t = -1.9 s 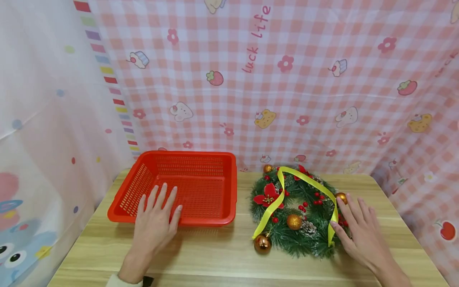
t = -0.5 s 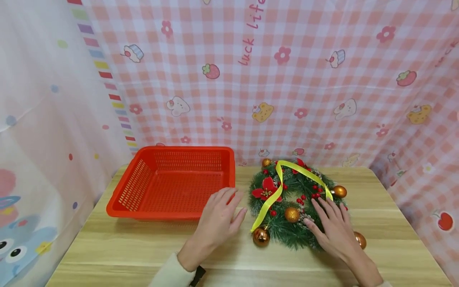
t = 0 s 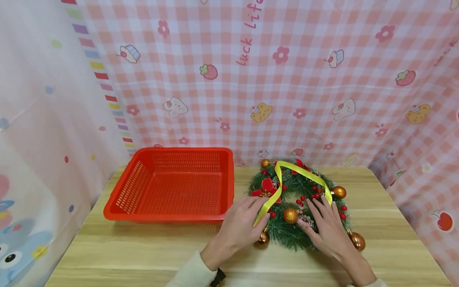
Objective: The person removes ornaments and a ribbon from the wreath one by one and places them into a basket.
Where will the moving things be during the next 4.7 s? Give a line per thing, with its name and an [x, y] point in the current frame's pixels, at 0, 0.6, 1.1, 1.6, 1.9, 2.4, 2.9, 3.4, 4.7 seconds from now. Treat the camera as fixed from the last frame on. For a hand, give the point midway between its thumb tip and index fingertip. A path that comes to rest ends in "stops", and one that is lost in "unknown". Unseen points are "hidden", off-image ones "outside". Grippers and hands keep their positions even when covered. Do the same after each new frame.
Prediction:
gold glitter ball ornament: [290, 215] [290, 215] [290, 213] [290, 206] [294, 202] [295, 196] [297, 196] [295, 194] [290, 192]
left hand: [267, 203] [289, 205] [294, 206] [293, 199] [297, 198] [298, 191] [301, 192] [300, 190] [292, 187]

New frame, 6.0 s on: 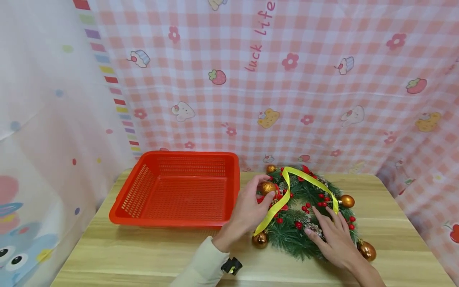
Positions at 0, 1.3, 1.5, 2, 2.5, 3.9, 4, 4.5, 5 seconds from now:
gold glitter ball ornament: [268, 188] [192, 188] [190, 189] [191, 197] [159, 209] stops
left hand: [270, 182] [199, 183] [196, 183] [197, 184] [223, 188] [240, 195] stops

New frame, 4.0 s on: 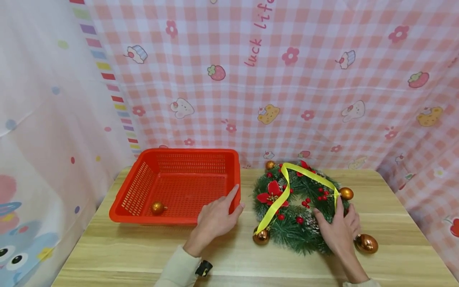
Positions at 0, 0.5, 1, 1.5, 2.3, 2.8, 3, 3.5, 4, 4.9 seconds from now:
shiny copper ball ornament: [261, 236] [261, 236] [261, 236] [261, 236] [268, 242] [270, 242] [271, 242] [272, 243] stops
left hand: [240, 192] [240, 192] [240, 192] [241, 193] [275, 218] [274, 219] [274, 218] [275, 220] [276, 217] [275, 215]
right hand: [323, 199] [323, 196] [315, 193] [307, 195] unknown

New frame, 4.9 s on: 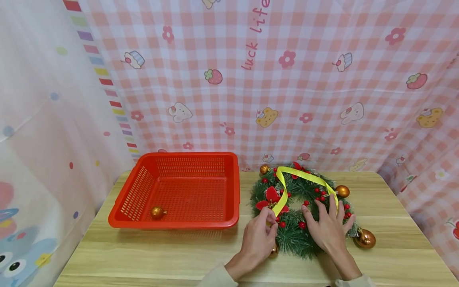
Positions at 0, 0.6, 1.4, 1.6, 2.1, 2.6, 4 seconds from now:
shiny copper ball ornament: [272, 250] [275, 246] [278, 246] [282, 252] [279, 248] [270, 242] [216, 211]
left hand: [274, 218] [279, 215] [286, 218] [291, 224] [286, 220] [276, 214] [218, 181]

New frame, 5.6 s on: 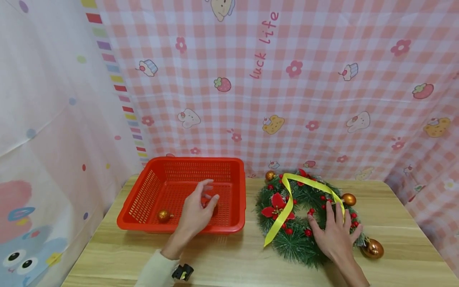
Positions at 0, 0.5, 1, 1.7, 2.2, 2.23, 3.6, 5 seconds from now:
left hand: [217, 187] [243, 194] [248, 197] stops
right hand: [313, 206] [313, 206] [312, 206] [310, 206] [325, 211] [324, 212] [318, 210] [316, 208]

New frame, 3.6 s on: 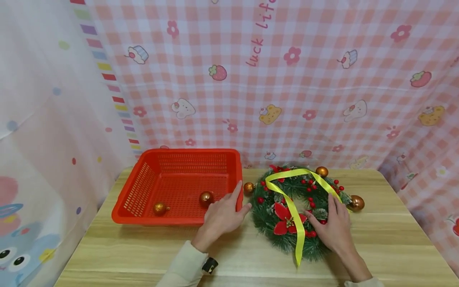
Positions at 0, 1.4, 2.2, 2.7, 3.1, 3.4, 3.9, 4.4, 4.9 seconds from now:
gold glitter ball ornament: [249, 188] [249, 188] [249, 188] [249, 188] [249, 188] [249, 188] [249, 188] [249, 188] [262, 234]
left hand: [245, 190] [245, 190] [244, 191] [244, 191] [244, 191] [244, 191] [244, 191] [264, 207] [266, 218]

